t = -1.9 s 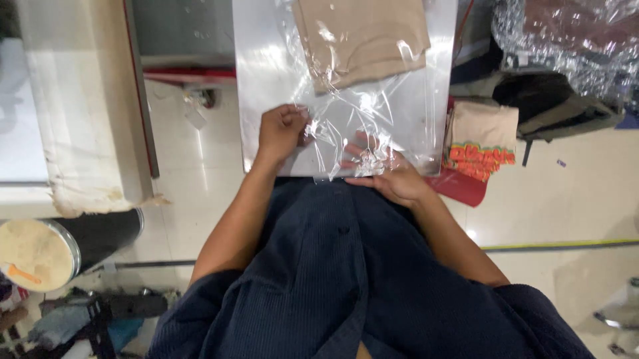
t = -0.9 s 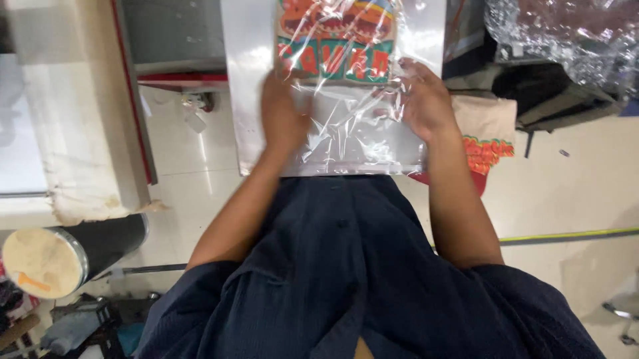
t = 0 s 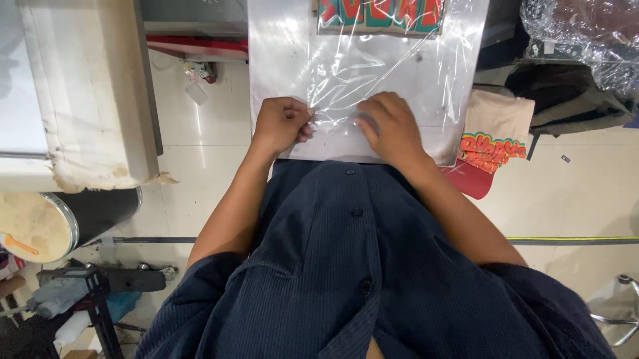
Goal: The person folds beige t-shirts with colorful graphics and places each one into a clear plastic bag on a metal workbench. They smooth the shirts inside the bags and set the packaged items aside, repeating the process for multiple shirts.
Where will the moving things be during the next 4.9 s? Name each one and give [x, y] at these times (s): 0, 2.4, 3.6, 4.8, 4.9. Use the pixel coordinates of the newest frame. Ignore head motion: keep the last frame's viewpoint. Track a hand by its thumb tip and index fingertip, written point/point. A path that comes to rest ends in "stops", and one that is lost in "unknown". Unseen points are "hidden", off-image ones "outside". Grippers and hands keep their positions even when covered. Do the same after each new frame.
folded beige printed t-shirt: [379, 14] [379, 14] [367, 9] [357, 70] [357, 70]
clear plastic bag: [384, 55] [372, 72] [370, 17] [363, 73] [363, 72]
left hand: [313, 111]/[310, 114] [287, 136]/[296, 127] outside [363, 65]/[370, 23] [365, 66]/[371, 23]
right hand: [358, 123]/[360, 108] [616, 131]/[632, 122] outside [365, 61]/[382, 17] [365, 60]/[382, 19]

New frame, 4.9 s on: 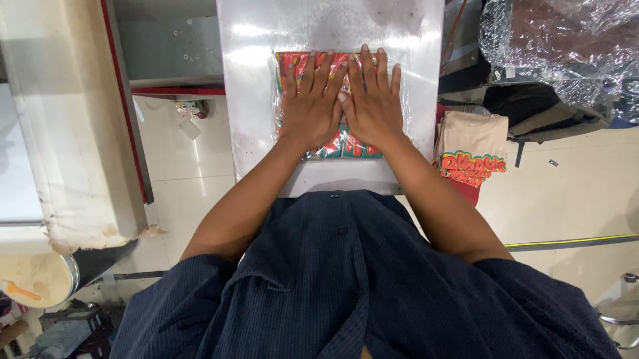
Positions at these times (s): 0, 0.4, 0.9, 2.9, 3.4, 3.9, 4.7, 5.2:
folded beige printed t-shirt: [334, 105] [332, 98] [332, 105] hidden hidden outside stops
clear plastic bag: [341, 105] [345, 98] [339, 104] hidden hidden outside stops
left hand: [342, 100]/[343, 63] [245, 52]/[256, 29] [336, 157]/[349, 133] unknown
right hand: [341, 95]/[353, 57] [447, 48]/[428, 28] [399, 83]/[384, 75] unknown

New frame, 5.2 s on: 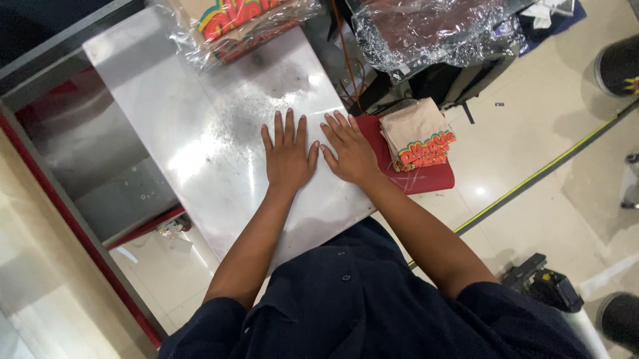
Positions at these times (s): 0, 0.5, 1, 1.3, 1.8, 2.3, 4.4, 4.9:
stack of clear plastic bags: outside outside outside outside outside outside [382, 53] [387, 49]
left hand: [316, 143]/[301, 116] [347, 124]/[342, 98] [483, 11]/outside outside outside outside [409, 79]/[385, 43] [410, 76]/[387, 41]
right hand: [322, 147]/[323, 125] [355, 123]/[350, 109] [491, 3]/outside outside outside outside unknown

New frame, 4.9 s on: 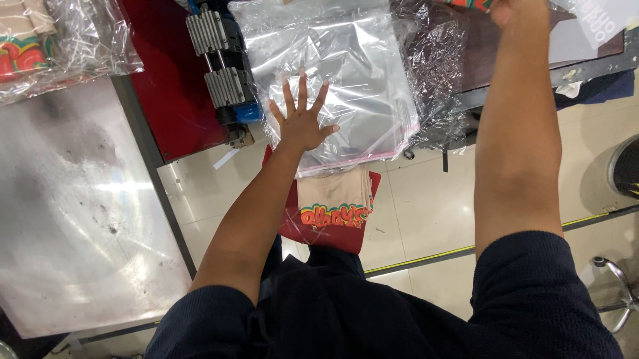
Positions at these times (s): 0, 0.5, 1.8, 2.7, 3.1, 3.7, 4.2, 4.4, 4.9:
stack of clear plastic bags: [329, 85] [333, 86] [334, 97] [331, 119] stops
clear plastic bag: hidden hidden hidden [336, 134] [296, 155] [59, 221] [89, 211] [100, 218] [78, 244]
left hand: [344, 128]/[330, 75] [345, 126]/[330, 73] [326, 99]/[325, 70] [334, 81]/[342, 78] [205, 104]/[221, 85] [26, 220]/outside [105, 232]/[83, 216] [143, 232]/[127, 216] [315, 206]/[319, 199]

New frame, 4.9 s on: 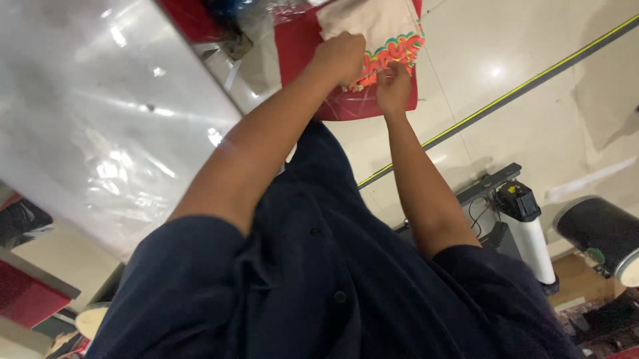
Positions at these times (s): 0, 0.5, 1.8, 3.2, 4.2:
clear plastic bag: [115, 160] [115, 160] [115, 160] [139, 133] [111, 131]
folded beige printed t-shirt: [374, 32] [366, 31] [149, 123] [228, 228] [235, 194]
left hand: [353, 65]/[354, 56] [364, 90]/[367, 64] [193, 145]/[120, 115] [155, 156]/[133, 172] [143, 179]/[128, 157]
right hand: [373, 54]/[383, 49] [367, 52]/[374, 54] [222, 176]/[170, 137] [290, 242]/[251, 220] [298, 193]/[252, 181]

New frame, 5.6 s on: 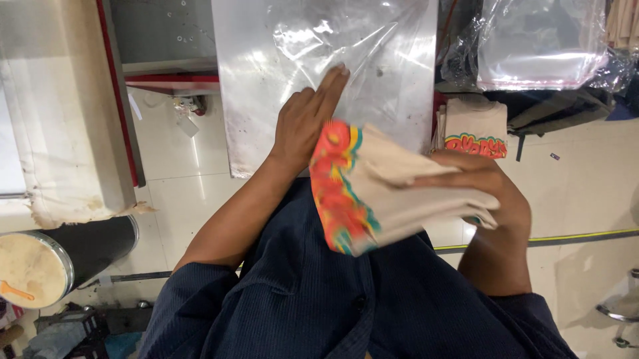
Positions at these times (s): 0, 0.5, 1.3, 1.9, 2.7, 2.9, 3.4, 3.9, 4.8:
clear plastic bag: [354, 55] [361, 63] [357, 57] [364, 59] [345, 63] [348, 69] [352, 81] [348, 96] [353, 97]
folded beige printed t-shirt: [389, 187] [384, 179] [405, 132] [373, 50] [331, 28] [334, 33] [347, 55] stops
left hand: [332, 114]/[341, 71] [324, 131]/[352, 82] [334, 125]/[362, 96] [383, 179]/[421, 161] [312, 121]/[298, 93] [296, 104]/[268, 77] [299, 119]/[287, 103] [285, 146]/[285, 150] [279, 149]/[283, 146]
right hand: [437, 200]/[419, 173] [425, 200]/[412, 168] [430, 171]/[426, 139] [363, 117]/[378, 80] [334, 100]/[349, 57] [339, 92]/[347, 53] [348, 112]/[374, 74] [327, 178]/[329, 171] [301, 168]/[292, 154]

